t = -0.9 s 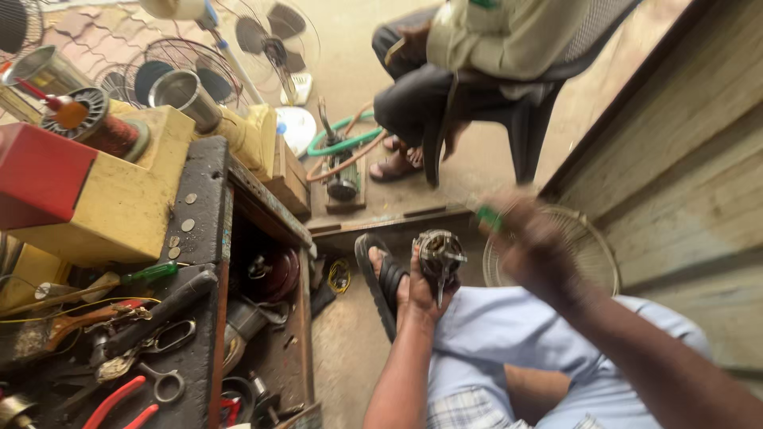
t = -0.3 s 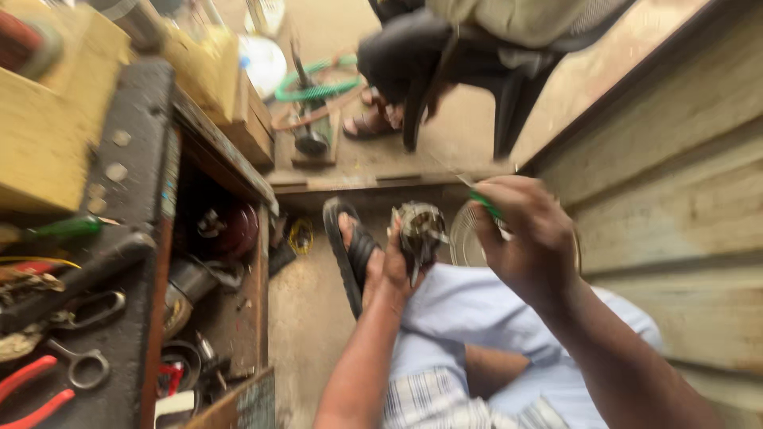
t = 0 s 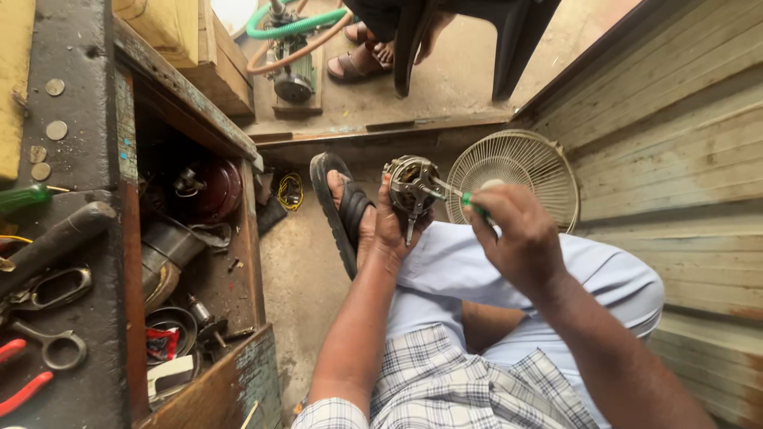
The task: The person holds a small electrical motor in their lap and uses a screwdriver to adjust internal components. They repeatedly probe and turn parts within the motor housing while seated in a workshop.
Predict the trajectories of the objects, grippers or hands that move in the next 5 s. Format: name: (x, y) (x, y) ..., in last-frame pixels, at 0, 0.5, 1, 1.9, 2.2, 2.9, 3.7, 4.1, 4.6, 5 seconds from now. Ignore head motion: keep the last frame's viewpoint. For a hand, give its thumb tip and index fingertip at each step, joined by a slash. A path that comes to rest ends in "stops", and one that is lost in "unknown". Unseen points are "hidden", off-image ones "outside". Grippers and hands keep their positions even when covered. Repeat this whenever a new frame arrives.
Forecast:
green-handled screwdriver: (469, 199) (457, 220) (454, 217) (444, 209) stops
left hand: (383, 180)/(416, 179) (383, 176)/(417, 173) (385, 177)/(419, 174) (381, 165)/(411, 164) (380, 169)/(412, 170) (383, 164)/(412, 165) (385, 163)/(412, 164) (381, 160)/(410, 164) (383, 169)/(415, 167) (382, 172)/(409, 166)
right hand: (468, 210)/(476, 199) (453, 228)/(462, 207) (451, 224)/(458, 205) (442, 210)/(462, 217) (443, 213)/(462, 220) (443, 207)/(466, 216) (441, 207)/(460, 213) (450, 211)/(449, 210) (444, 210)/(444, 183) (445, 207)/(460, 191)

